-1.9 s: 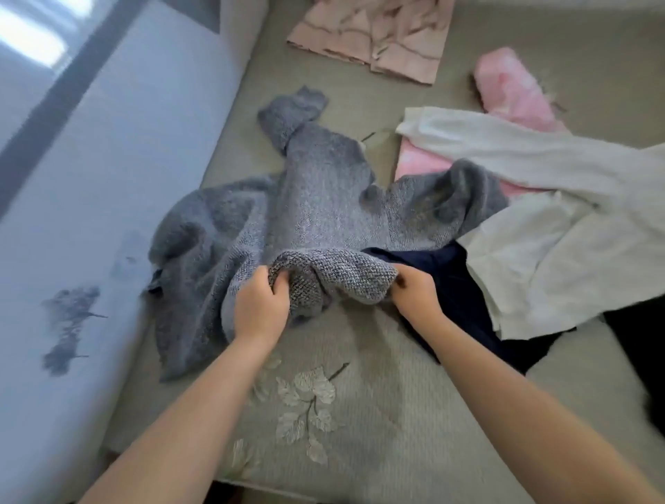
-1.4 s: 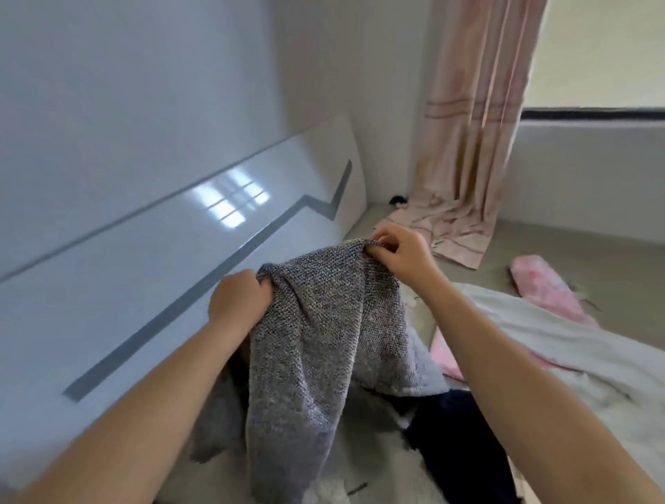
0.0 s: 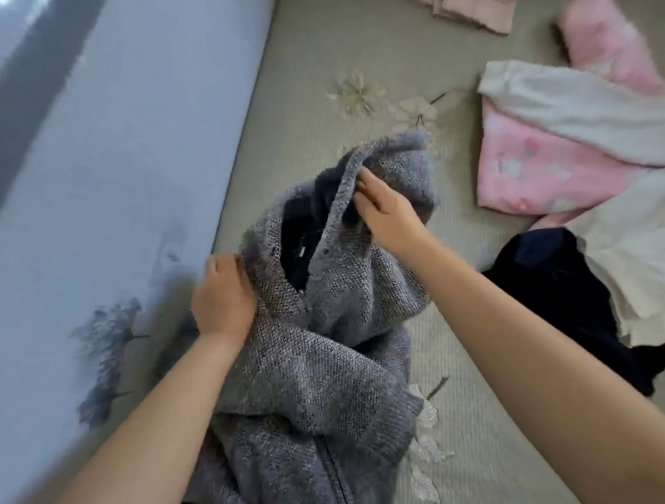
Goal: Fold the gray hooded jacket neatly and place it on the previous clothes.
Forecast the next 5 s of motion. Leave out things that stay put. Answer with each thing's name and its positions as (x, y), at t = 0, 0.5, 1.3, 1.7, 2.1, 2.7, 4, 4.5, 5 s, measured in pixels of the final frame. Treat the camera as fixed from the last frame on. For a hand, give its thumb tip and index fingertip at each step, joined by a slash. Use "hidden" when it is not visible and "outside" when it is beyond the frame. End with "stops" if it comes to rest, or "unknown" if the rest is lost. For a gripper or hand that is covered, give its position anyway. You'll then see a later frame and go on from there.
gray knit hooded jacket: (317, 348) (306, 350) (478, 399) hidden hidden hidden outside outside outside
left hand: (236, 266)/(230, 265) (237, 304)/(253, 294) (361, 211)/(334, 191) unknown
right hand: (355, 200)/(351, 168) (361, 268)/(379, 237) outside unknown

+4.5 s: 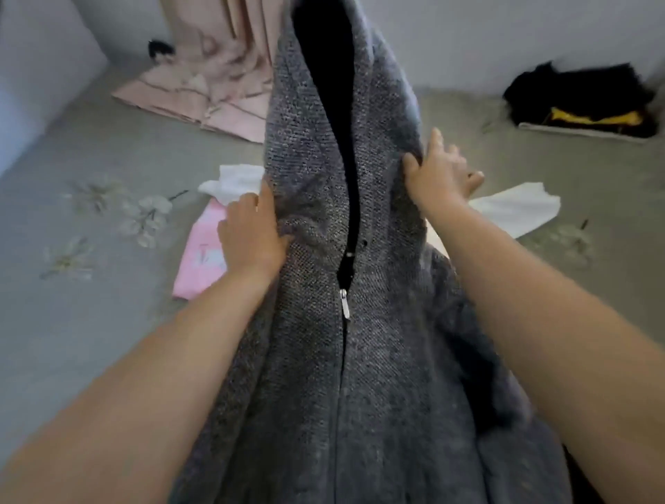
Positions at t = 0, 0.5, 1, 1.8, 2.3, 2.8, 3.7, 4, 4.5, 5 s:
gray knit hooded jacket: (353, 343) (356, 384) (355, 370) (337, 444) (335, 489) outside outside outside outside outside
left hand: (289, 234)/(259, 182) (271, 330)/(277, 301) (233, 300)/(241, 287) outside outside outside outside outside outside outside
right hand: (410, 152)/(430, 132) (452, 329)/(455, 299) (467, 282)/(464, 267) outside outside outside outside outside outside outside

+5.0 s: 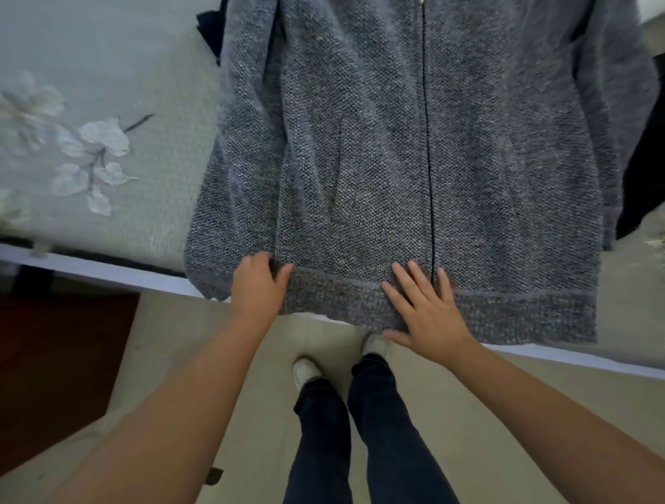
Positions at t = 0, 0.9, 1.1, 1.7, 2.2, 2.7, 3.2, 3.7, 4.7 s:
gray knit hooded jacket: (416, 156) (373, 115) (379, 104) outside outside outside (435, 80) (429, 76) (403, 14)
left hand: (283, 261)/(266, 261) (210, 238)/(192, 231) (194, 225)/(200, 236) outside (61, 88)/(61, 115) outside (399, 86)/(413, 33) (429, 78)/(432, 42) outside
right hand: (385, 340)/(385, 285) (346, 261)/(359, 262) (302, 173)/(300, 164) (174, 69)/(162, 34) (177, 77)/(174, 51) (289, 36)/(288, 11) (551, 98)/(545, 78) (607, 111)/(605, 118) (453, 31)/outside

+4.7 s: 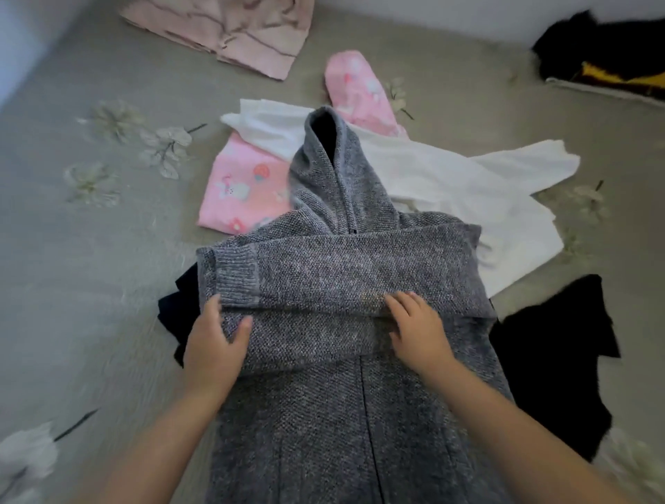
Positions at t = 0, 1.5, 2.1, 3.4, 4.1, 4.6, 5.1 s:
gray knit hooded jacket: (348, 327) (342, 279) (345, 284) (353, 385) (362, 432) (381, 474) outside
left hand: (247, 313)/(215, 289) (294, 253)/(277, 248) (292, 244)/(273, 233) (323, 406)/(314, 393) outside outside outside
right hand: (391, 327)/(386, 290) (344, 156)/(368, 149) (377, 190)/(361, 178) (417, 386)/(423, 366) outside outside outside

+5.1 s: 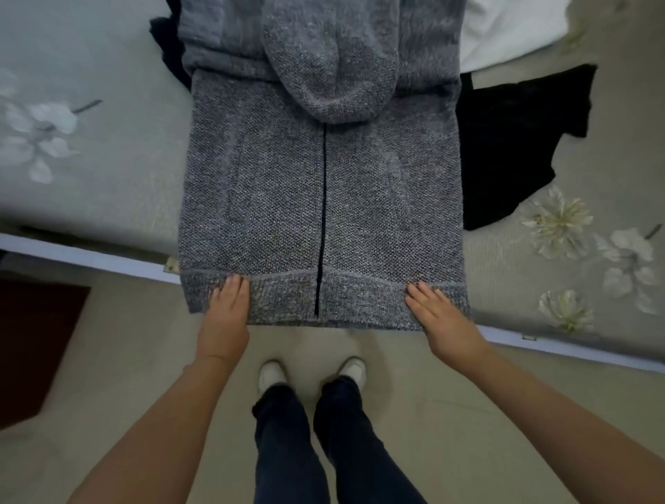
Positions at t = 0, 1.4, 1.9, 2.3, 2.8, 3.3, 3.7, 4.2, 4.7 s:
gray knit hooded jacket: (324, 156) (339, 101) (321, 90) (326, 107) (322, 114) (372, 5) hidden hidden hidden
left hand: (220, 327)/(237, 285) (246, 21)/(252, 8) outside/(243, 9) (278, 40)/(276, 40) (257, 46)/(259, 43) outside unknown
right hand: (443, 327)/(413, 297) (452, 47)/(445, 61) (382, 47)/(395, 53) (387, 86)/(383, 66) (400, 77)/(398, 70) (545, 49)/(530, 24) unknown

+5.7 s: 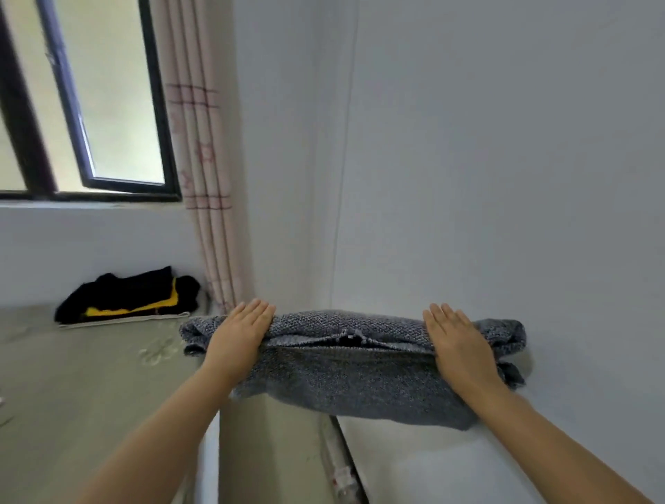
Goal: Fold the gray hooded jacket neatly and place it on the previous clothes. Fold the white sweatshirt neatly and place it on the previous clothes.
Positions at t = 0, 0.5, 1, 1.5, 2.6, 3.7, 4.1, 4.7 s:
gray knit hooded jacket: (353, 366) (221, 288) (177, 252) (130, 250) (128, 282) (72, 296) hidden hidden
left hand: (253, 322)/(275, 289) (134, 268)/(150, 243) (99, 246)/(103, 231) (53, 242)/(60, 233) (132, 287)/(118, 287) outside outside outside
right hand: (465, 366)/(439, 326) (285, 277)/(266, 257) (219, 251)/(202, 238) (154, 246)/(140, 239) (144, 284)/(137, 284) outside outside outside

